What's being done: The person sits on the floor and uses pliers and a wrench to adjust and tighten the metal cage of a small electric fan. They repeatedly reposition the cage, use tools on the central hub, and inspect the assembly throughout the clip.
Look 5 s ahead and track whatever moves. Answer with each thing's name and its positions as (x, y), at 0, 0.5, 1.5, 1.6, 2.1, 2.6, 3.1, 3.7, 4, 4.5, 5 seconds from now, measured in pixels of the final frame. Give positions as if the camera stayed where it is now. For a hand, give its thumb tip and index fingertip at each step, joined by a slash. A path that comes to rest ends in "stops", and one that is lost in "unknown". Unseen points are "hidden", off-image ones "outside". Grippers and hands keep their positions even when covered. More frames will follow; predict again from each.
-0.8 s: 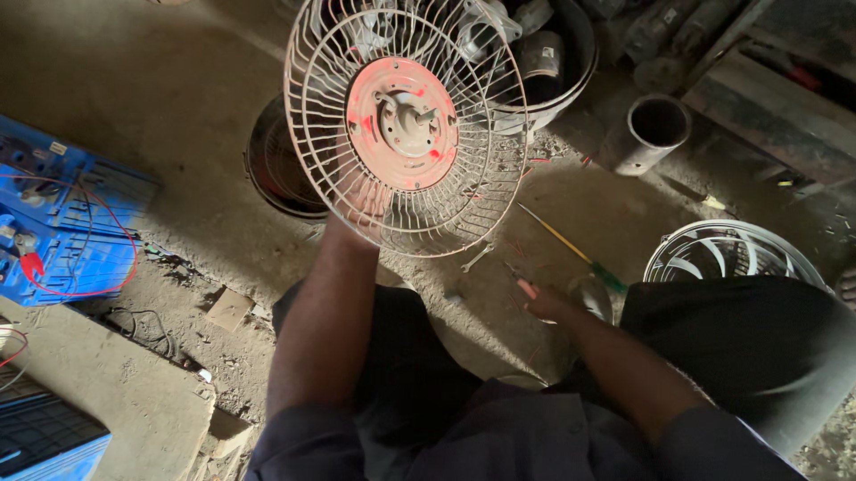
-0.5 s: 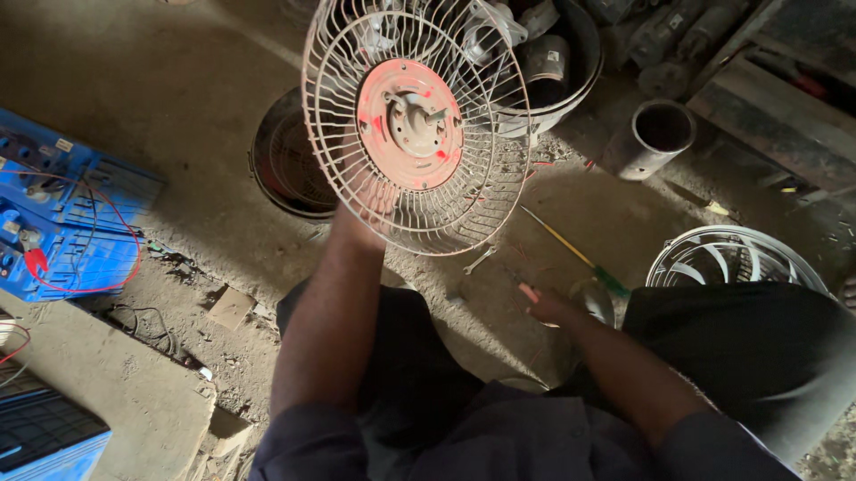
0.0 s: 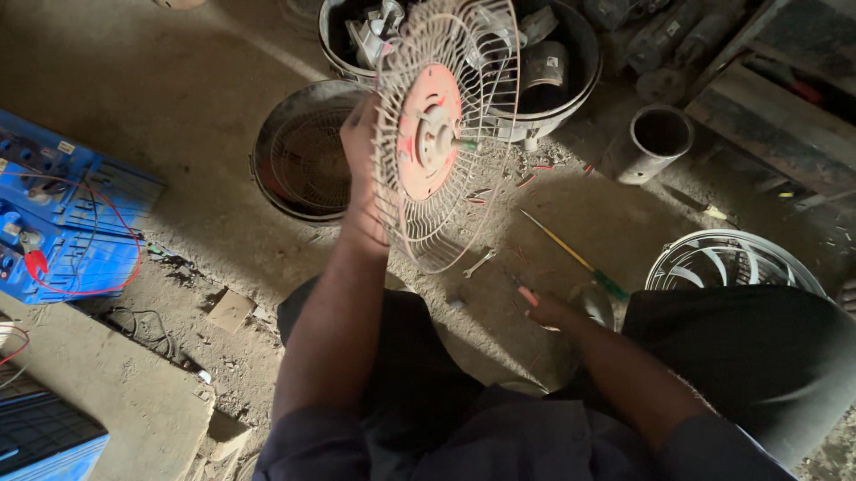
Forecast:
wire fan cage with red motor hub: (431, 132) (443, 136) (488, 150) (500, 152) (508, 159) (505, 161) (504, 162) (501, 168) (489, 201) (496, 182) (498, 175)
red-handled pliers: (526, 293) (526, 294) (539, 323) stops
left hand: (386, 94)/(399, 91) (397, 99)/(403, 104) (467, 108)/(431, 88) (492, 135)/(446, 89) (542, 199)/(517, 116) (548, 203)/(536, 137) (545, 215)/(547, 184) (523, 199)/(523, 179) (499, 200)/(490, 181) (517, 202)/(505, 186) (535, 212)/(528, 180)
right hand: (513, 314)/(507, 277) (513, 315)/(508, 278) (536, 189)/(526, 162) (547, 188)/(535, 161) (588, 208)/(570, 168) (590, 210)/(564, 169) (590, 209)/(561, 169) (579, 210)/(549, 189) (539, 226)/(524, 212) (554, 220)/(540, 201) (566, 219)/(533, 198)

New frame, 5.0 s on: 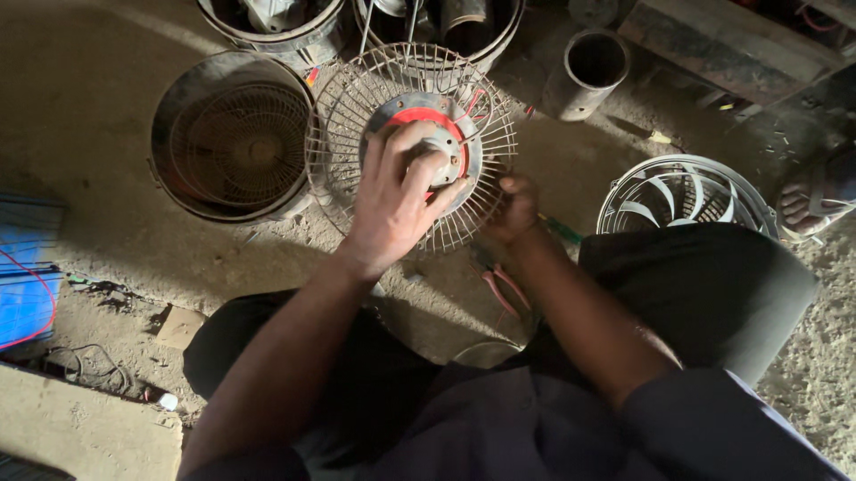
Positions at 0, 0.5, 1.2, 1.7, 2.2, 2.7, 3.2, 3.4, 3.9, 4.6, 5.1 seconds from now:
wire fan cage with red motor hub: (416, 150) (413, 191) (425, 251) (424, 263) stops
long screwdriver with green handle and yellow shaft: (546, 220) (535, 211) (528, 204) (494, 168) (401, 179) (397, 184) (371, 209) (372, 213) (381, 219) (400, 234) (398, 233)
left hand: (463, 186)/(444, 155) (430, 184)/(409, 146) (422, 238)/(388, 221) (414, 238)/(400, 210) (416, 168)/(395, 155) (408, 192)/(374, 151) (405, 198)/(377, 171) (408, 200)/(375, 178) (413, 203)/(380, 189) (423, 227)/(404, 202) (438, 224)/(410, 215)
right hand: (504, 181)/(468, 161) (507, 172)/(491, 175) (542, 219)/(553, 221) (499, 183)/(500, 189) (412, 156)/(399, 161) (397, 233)/(391, 216) (403, 251)/(395, 237) (395, 250)/(385, 240) (392, 250)/(382, 242) (390, 232)/(380, 224) (384, 236)/(380, 227)

